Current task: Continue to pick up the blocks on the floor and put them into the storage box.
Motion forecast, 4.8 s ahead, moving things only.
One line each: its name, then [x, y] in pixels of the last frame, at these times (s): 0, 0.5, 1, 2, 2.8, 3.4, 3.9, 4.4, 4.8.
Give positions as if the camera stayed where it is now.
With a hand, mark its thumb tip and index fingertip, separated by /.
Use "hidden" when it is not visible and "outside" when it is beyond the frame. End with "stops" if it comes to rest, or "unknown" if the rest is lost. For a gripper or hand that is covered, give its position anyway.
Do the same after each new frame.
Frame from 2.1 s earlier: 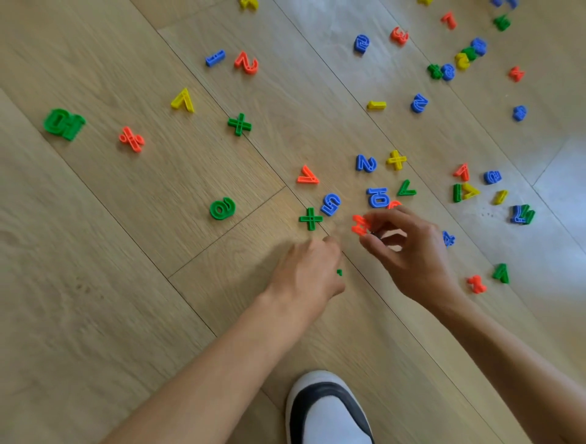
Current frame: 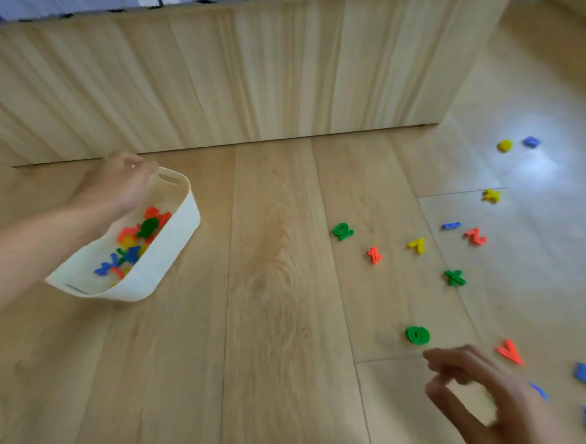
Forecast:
green number 10: [342, 232] [346, 229] [362, 216] hidden [402, 327] [416, 330] hidden hidden hidden
red division sign: [374, 255] [372, 251] hidden hidden [396, 346] [414, 352] hidden hidden hidden
yellow V-shaped block: [418, 245] [418, 245] [421, 246] [427, 248] [469, 273] [451, 285] [444, 370] [438, 397] [448, 408]
green number 6: [418, 335] [418, 335] [418, 335] [422, 336] [417, 332] [429, 335] [447, 362] [440, 388] [448, 398]
green cross block: [455, 277] [455, 277] [455, 277] [455, 277] [452, 277] [441, 287] [438, 379] [432, 407] [442, 417]
green plus sign: [502, 397] [502, 397] [502, 397] [502, 397] [502, 397] [502, 397] [502, 397] [507, 377] [520, 374]
red V-shaped block: [509, 352] [509, 352] [509, 352] [509, 352] [509, 352] [509, 352] [509, 352] [507, 359] [517, 361]

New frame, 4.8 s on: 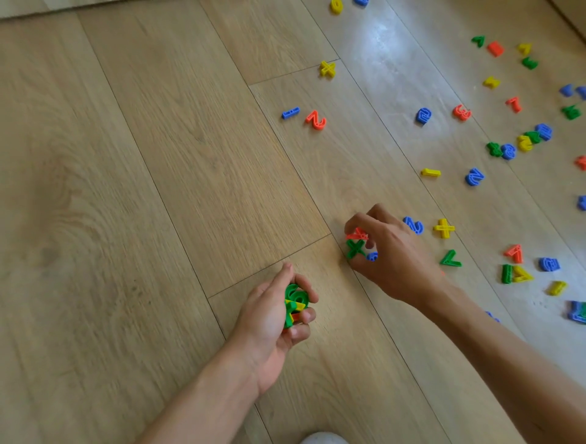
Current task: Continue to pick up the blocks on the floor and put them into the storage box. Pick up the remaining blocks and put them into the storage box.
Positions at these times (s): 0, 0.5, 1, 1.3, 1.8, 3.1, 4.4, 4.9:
white storage box: outside outside outside outside outside outside [99, 102] [168, 60]
yellow V-shaped block: [295, 307] [305, 316] [308, 314] [304, 317] hidden hidden hidden hidden
green number 6: [297, 296] [307, 305] [309, 305] hidden hidden hidden hidden hidden
green cross block: [288, 319] [300, 328] [302, 327] hidden hidden hidden hidden hidden
green plus sign: [355, 247] [372, 262] [347, 278] [347, 278] [314, 291] hidden hidden hidden
red V-shaped block: [357, 235] [373, 249] [377, 258] [373, 251] [365, 252] hidden hidden hidden
blue number 5: [372, 256] [372, 256] [372, 256] [372, 256] [353, 253] hidden hidden hidden
left hand: [295, 263]/[308, 288] [306, 273]/[318, 298] [306, 272]/[319, 295] [307, 278]/[314, 300] [300, 345]/[306, 314] outside [113, 122]/[121, 113] [209, 84]/[197, 68]
right hand: [349, 257]/[347, 235] [369, 273]/[365, 251] [367, 264]/[368, 251] [359, 268]/[362, 240] [349, 260]/[352, 245] outside [236, 215]/[219, 220] [309, 168]/[297, 167]

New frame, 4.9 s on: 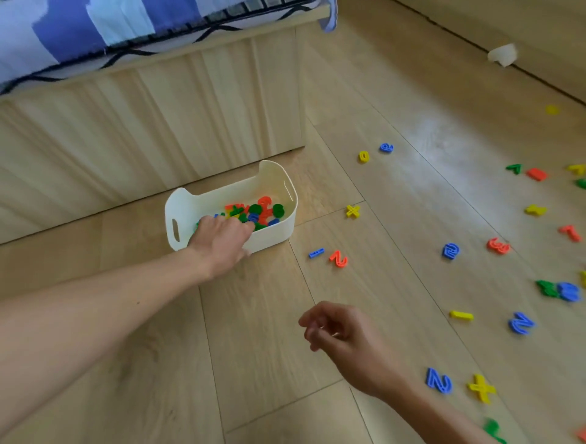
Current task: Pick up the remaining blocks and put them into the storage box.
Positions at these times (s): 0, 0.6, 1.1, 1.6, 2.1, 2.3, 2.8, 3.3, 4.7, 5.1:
white storage box: [233, 211] [265, 227] stops
blue minus bar: [316, 253] hidden hidden [383, 329] hidden hidden hidden hidden hidden hidden
red number 2: [338, 259] [338, 259] [350, 271] [397, 327] hidden hidden hidden hidden hidden hidden
blue number 10: [452, 432] [452, 432] [452, 432] [452, 432] [455, 432] [462, 434] [482, 430] [468, 406] [420, 381] [439, 412]
red number 9: outside outside outside outside outside outside outside [490, 441] hidden hidden
left hand: [249, 244]/[240, 238] [319, 259]/[336, 238] [345, 283]/[358, 267] [396, 336]/[416, 324] [460, 397]/[468, 384] [452, 388]/[470, 384] [447, 381]/[456, 388] [512, 408]/[515, 422] [450, 396]/[427, 392] [414, 383]/[412, 381]
right hand: [311, 329]/[300, 330] [386, 260]/[376, 250] [490, 419]/[488, 391] outside/[464, 426] outside/[469, 434] outside/[472, 433] outside/[502, 443] [496, 414]/[491, 423] outside outside

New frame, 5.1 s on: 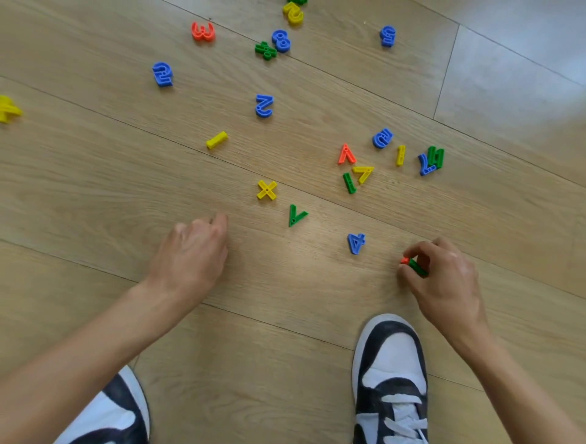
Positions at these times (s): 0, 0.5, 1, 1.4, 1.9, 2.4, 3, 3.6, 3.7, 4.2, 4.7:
blue number 10: [225, 254] [254, 276] [253, 272] [238, 270] [226, 272] [218, 267] [215, 265] hidden hidden hidden hidden
red number 9: hidden [271, 293] [257, 291] [239, 285] [224, 290] [217, 286] [214, 284] hidden hidden hidden hidden
green V-shaped block: [417, 267] [282, 264] [266, 278] [249, 274] [234, 280] [227, 274] [223, 272] hidden hidden hidden hidden
red bar block: [405, 260] [259, 267] [249, 264] [234, 262] [222, 265] [215, 258] [211, 256] hidden hidden hidden hidden
blue number 4: [355, 243] [355, 243] [355, 243] [310, 222] [296, 214] [286, 185] [290, 189] hidden hidden hidden hidden
yellow cross block: [266, 189] [266, 189] [266, 189] [266, 189] [266, 189] [278, 189] [278, 194] outside outside hidden hidden
left hand: [220, 237]/[216, 238] [286, 236]/[304, 257] [275, 241]/[283, 266] [259, 244]/[263, 259] [250, 249]/[252, 263] [241, 243]/[244, 258] [236, 240]/[239, 256] outside outside outside outside
right hand: [404, 266]/[405, 260] [258, 275]/[265, 264] [343, 249]/[354, 228] [310, 232]/[302, 205] [303, 218]/[299, 213] [288, 188]/[279, 179] [282, 195]/[276, 190] [0, 205]/outside outside outside outside

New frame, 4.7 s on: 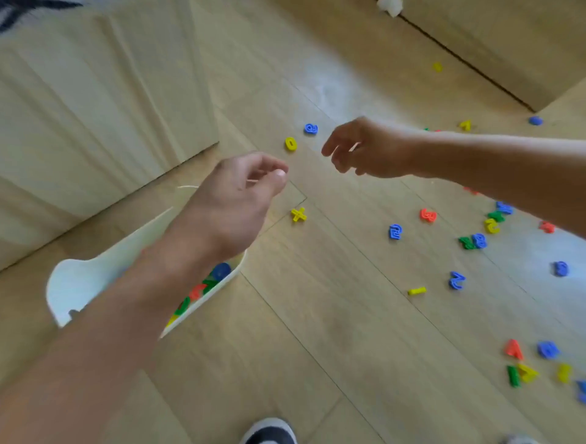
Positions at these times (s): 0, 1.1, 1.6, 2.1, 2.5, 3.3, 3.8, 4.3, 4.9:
yellow plus sign: [299, 214] [400, 234] [402, 232] [415, 271] hidden hidden hidden hidden hidden
blue number 5: [395, 232] [395, 232] [406, 233] [422, 266] hidden hidden hidden hidden hidden
yellow bar block: [417, 291] [451, 271] [463, 278] [461, 267] [377, 219] [322, 245] [321, 240] hidden hidden
blue number 2: [456, 281] [456, 281] [454, 280] [455, 267] [373, 227] [324, 240] [318, 244] hidden hidden
yellow number 0: [290, 144] [290, 144] [290, 144] [290, 144] [290, 144] [294, 140] [312, 181] [381, 266] [402, 285]
blue number 9: [310, 129] [310, 129] [310, 129] [310, 129] [310, 129] [313, 153] [316, 176] [380, 244] [403, 271]
left hand: [286, 171]/[296, 174] [403, 234]/[413, 218] [409, 235]/[409, 227] [421, 251]/[437, 264] [364, 203]/[383, 214] [311, 213]/[331, 227] [311, 205]/[337, 214] [385, 226]/[391, 239] [408, 251]/[422, 263]
right hand: [344, 166]/[325, 163] [451, 277]/[452, 261] [459, 284]/[467, 283] [459, 274]/[474, 272] [387, 220]/[388, 213] [296, 138]/[297, 135] [310, 189]/[309, 182] [410, 239]/[401, 206] [430, 220]/[429, 210]

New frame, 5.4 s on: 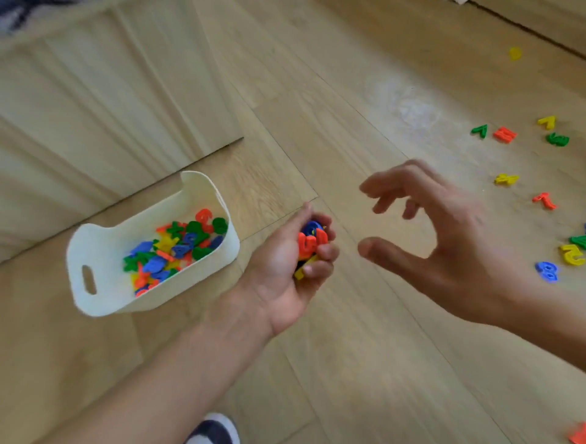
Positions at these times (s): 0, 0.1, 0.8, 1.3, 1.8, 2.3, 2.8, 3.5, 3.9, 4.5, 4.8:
blue number 9: [312, 228] [235, 200] hidden hidden hidden hidden hidden hidden hidden hidden hidden
red number 3: [311, 242] [233, 216] hidden hidden hidden hidden hidden hidden hidden hidden hidden
red V-shaped block: [583, 442] [583, 442] [583, 442] [583, 442] outside outside outside [545, 377] [539, 382] outside hidden
blue number 7: outside outside outside outside outside outside outside [556, 402] [548, 407] outside hidden
green equals sign: outside outside outside outside outside outside outside [544, 373] [538, 378] outside outside
left hand: [315, 204]/[324, 222] [234, 172]/[248, 197] [368, 231]/[360, 207] outside outside outside outside [559, 360]/[583, 379] [549, 354]/[577, 384] outside outside
right hand: [359, 243]/[364, 197] [364, 234]/[368, 194] [515, 362]/[518, 332] outside outside outside outside outside outside outside outside

